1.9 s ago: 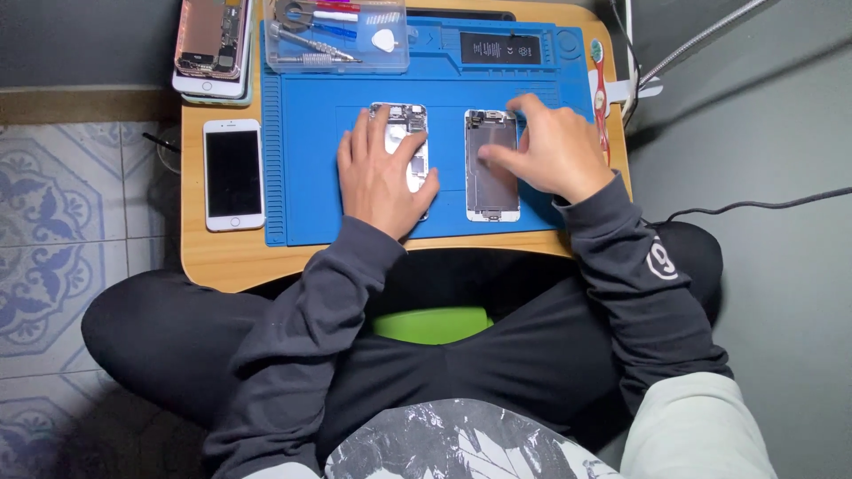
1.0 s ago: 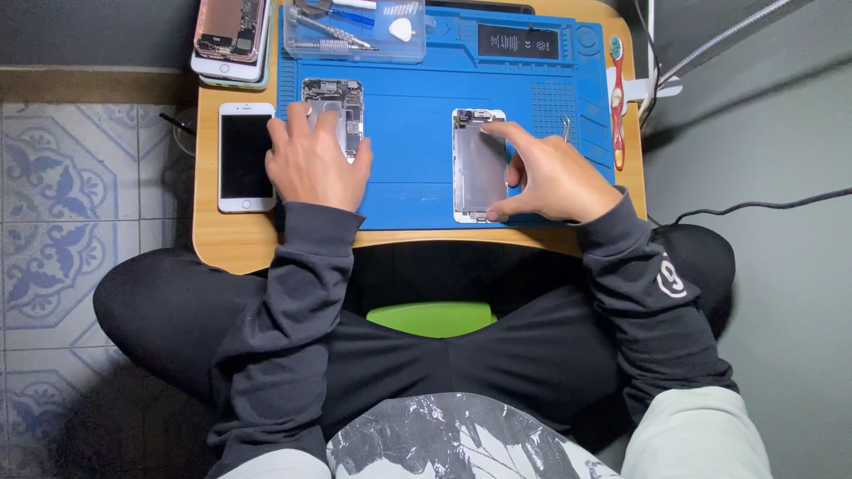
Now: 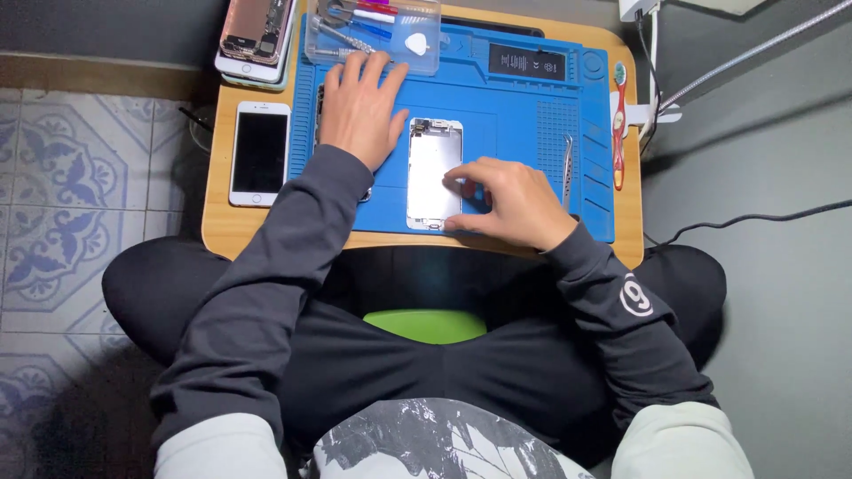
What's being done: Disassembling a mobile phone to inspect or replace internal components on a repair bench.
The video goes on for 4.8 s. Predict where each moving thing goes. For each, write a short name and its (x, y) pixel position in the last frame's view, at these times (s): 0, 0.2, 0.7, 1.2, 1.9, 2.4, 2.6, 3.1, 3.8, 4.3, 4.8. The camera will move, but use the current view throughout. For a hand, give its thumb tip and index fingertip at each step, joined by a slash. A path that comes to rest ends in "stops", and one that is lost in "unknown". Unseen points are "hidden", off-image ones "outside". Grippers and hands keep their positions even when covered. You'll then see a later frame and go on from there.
metal tweezers: (568, 172) (571, 147) (574, 116) (573, 121) (571, 128) stops
blue screwdriver: (369, 29) (369, 29) (369, 29) (369, 29) (369, 33) (457, 79) (498, 101) (507, 101) (504, 107) stops
left hand: (405, 108)/(401, 66) (404, 108)/(402, 69) (441, 168)/(431, 117) (456, 179)/(437, 122) (453, 183)/(431, 141) (462, 172)/(436, 123) (460, 168)/(438, 125) (430, 127)/(430, 124) (433, 122)/(419, 128) (433, 137)/(426, 132) (450, 151)/(441, 120)
right hand: (443, 227)/(448, 183) (523, 147)/(536, 127) (569, 127)/(581, 134) (570, 102)/(580, 104) (387, 34)/(397, 34) unknown

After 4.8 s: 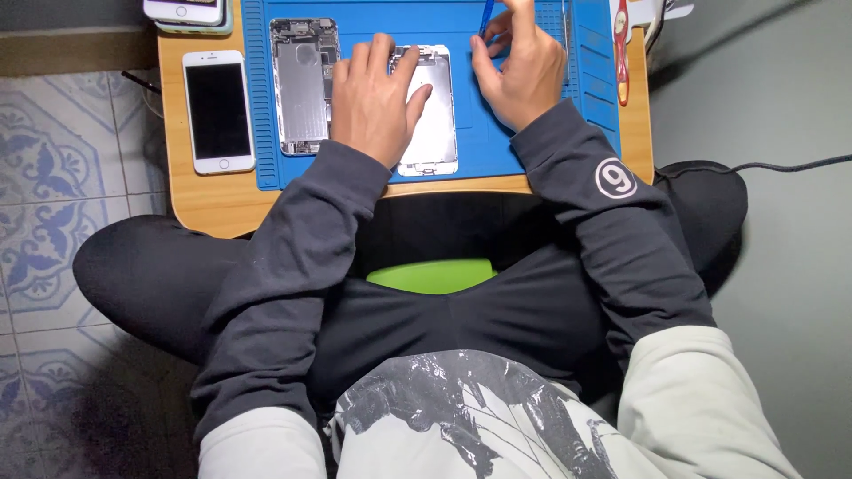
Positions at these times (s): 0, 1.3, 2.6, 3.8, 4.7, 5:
blue screwdriver: (485, 20) (485, 26) outside (415, 13) (424, 13) (409, 22)
left hand: (427, 85)/(411, 48) (428, 80)/(404, 49) (425, 88)/(410, 55) (425, 88)/(413, 58) (426, 88)/(414, 63) (422, 86)/(412, 67)
right hand: (473, 34)/outside (476, 35)/(494, 28) (414, 19)/outside (411, 19)/outside (419, 7)/(429, 0) (411, 23)/(405, 9)

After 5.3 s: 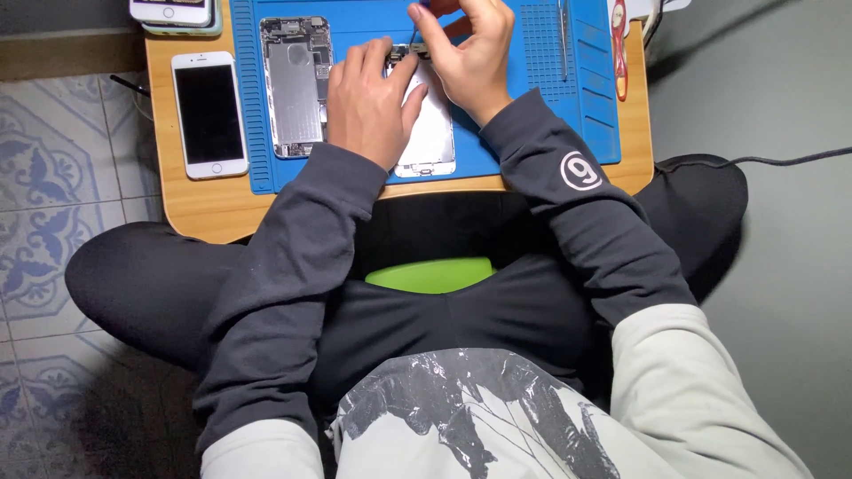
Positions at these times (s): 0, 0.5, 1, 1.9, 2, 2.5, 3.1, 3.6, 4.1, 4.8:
blue screwdriver: (417, 13) (418, 14) (417, 11) (418, 12) (418, 13) (421, 12) (420, 11) outside (440, 4) (456, 0)
left hand: (421, 84)/(410, 60) (421, 85)/(411, 59) (420, 83)/(412, 57) (421, 85)/(410, 58) (421, 84)/(411, 59) (421, 85)/(411, 57) (420, 87)/(412, 55) (402, 68)/(397, 57) (416, 70)/(408, 70) (406, 65)/(408, 69)
right hand: (415, 5)/(422, 1) (419, 7)/(419, 3) (415, 13)/(412, 4) (413, 12)/(415, 5) (417, 11)/(415, 6) (419, 12)/(417, 8) (415, 14)/(412, 8) outside (427, 17)/outside (449, 9)/outside

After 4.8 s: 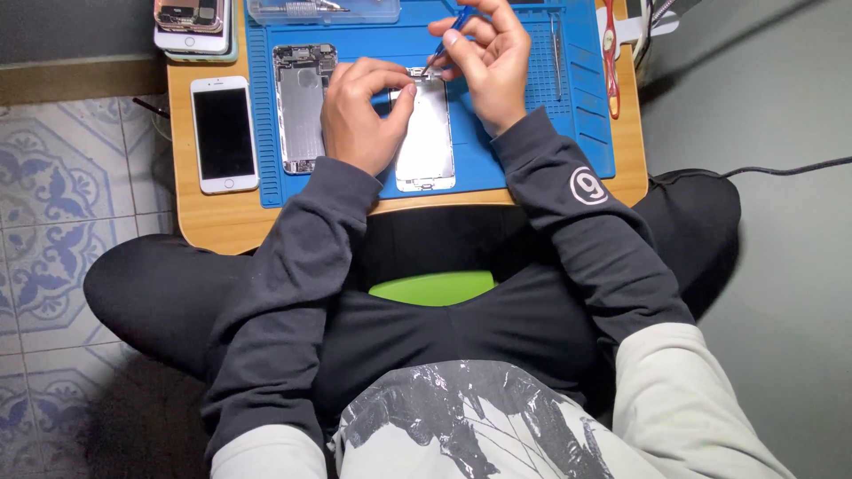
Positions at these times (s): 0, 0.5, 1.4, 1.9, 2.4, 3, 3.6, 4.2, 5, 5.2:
metal tweezers: (555, 57) (555, 57) (555, 57) hidden hidden (523, 45) (530, 50) (528, 46) (521, 37) (520, 40)
blue screwdriver: (454, 28) (464, 10) outside outside outside hidden hidden hidden hidden hidden
left hand: (409, 86)/(411, 90) (417, 97)/(411, 102) (417, 93)/(414, 98) (423, 97)/(415, 103) (425, 103)/(421, 106) (428, 105)/(423, 110) (431, 104)/(430, 105) (438, 110)/(434, 113) stops
right hand: (449, 36)/(458, 4) (464, 8)/(468, 4) outside outside (558, 40)/(555, 31) (527, 46)/(530, 39) (507, 59)/(516, 55) (507, 64)/(512, 59) (500, 50)/(509, 34) (497, 64)/(509, 46)

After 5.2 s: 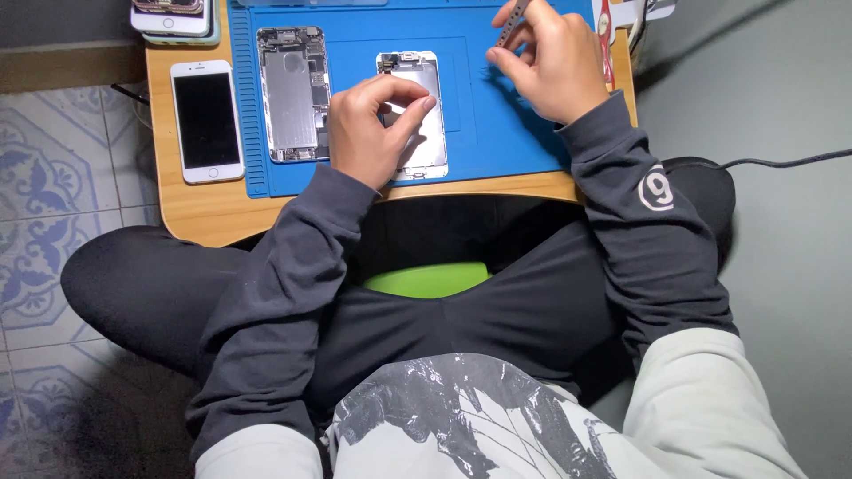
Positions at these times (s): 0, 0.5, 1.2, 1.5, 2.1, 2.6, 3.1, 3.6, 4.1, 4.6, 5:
metal tweezers: (513, 24) (501, 29) (494, 45) (493, 46) (494, 46) (494, 44) (491, 44) (492, 44) (490, 47) (492, 47) outside
left hand: (430, 96)/(426, 100) (435, 98)/(428, 100) (441, 101)/(430, 102) (444, 102)/(433, 103) (445, 102)/(437, 103) (444, 104)/(436, 97) (443, 104)/(436, 96) (441, 103)/(436, 95) (440, 103)/(436, 99) (442, 102)/(432, 82) (430, 105)/(403, 53)
right hand: (489, 50)/(501, 30) (489, 35)/(488, 36) (477, 62)/(473, 63) (474, 64)/(472, 65) (474, 62)/(471, 66) (474, 58)/(472, 62) (471, 57)/(471, 64) (471, 58)/(472, 64) (467, 62)/(470, 69) (472, 57)/(473, 66) outside/(517, 0)

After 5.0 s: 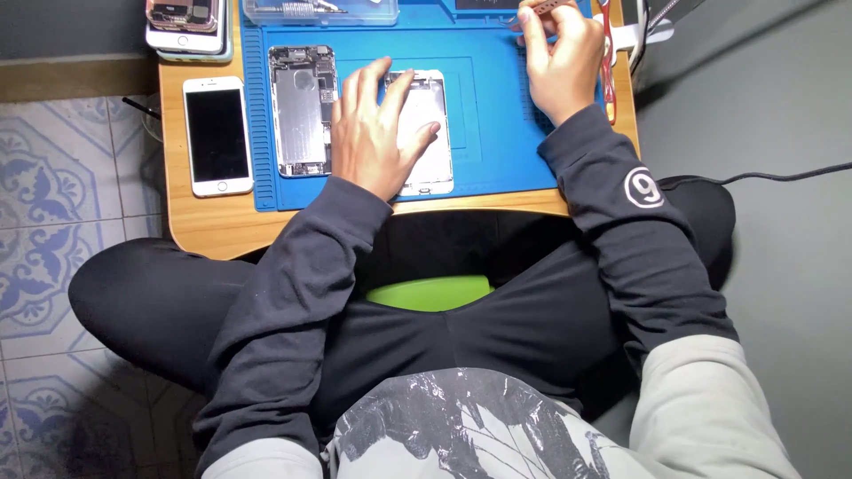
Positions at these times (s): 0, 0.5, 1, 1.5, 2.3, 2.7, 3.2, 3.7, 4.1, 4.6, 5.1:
metal tweezers: (539, 11) (534, 4) (533, 4) (577, 25) (575, 31) (559, 45) (554, 47) (547, 49) stops
blue screwdriver: hidden outside outside outside outside outside outside outside outside (460, 36) (448, 17)
left hand: (434, 123)/(408, 74) (438, 127)/(411, 80) (436, 128)/(413, 83) (436, 127)/(413, 79) (439, 126)/(419, 74) (439, 126)/(415, 77) (440, 130)/(418, 77) (440, 132)/(408, 99) (442, 133)/(416, 79) (443, 133)/(420, 78) (441, 125)/(423, 86)
right hand: (525, 9)/(519, 25) (517, 5)/(513, 6) (515, 5)/(513, 6) (555, 19)/(550, 13) (578, 35)/(573, 21) (562, 58)/(561, 38) outside outside outside (464, 35)/(462, 31) (443, 36)/outside

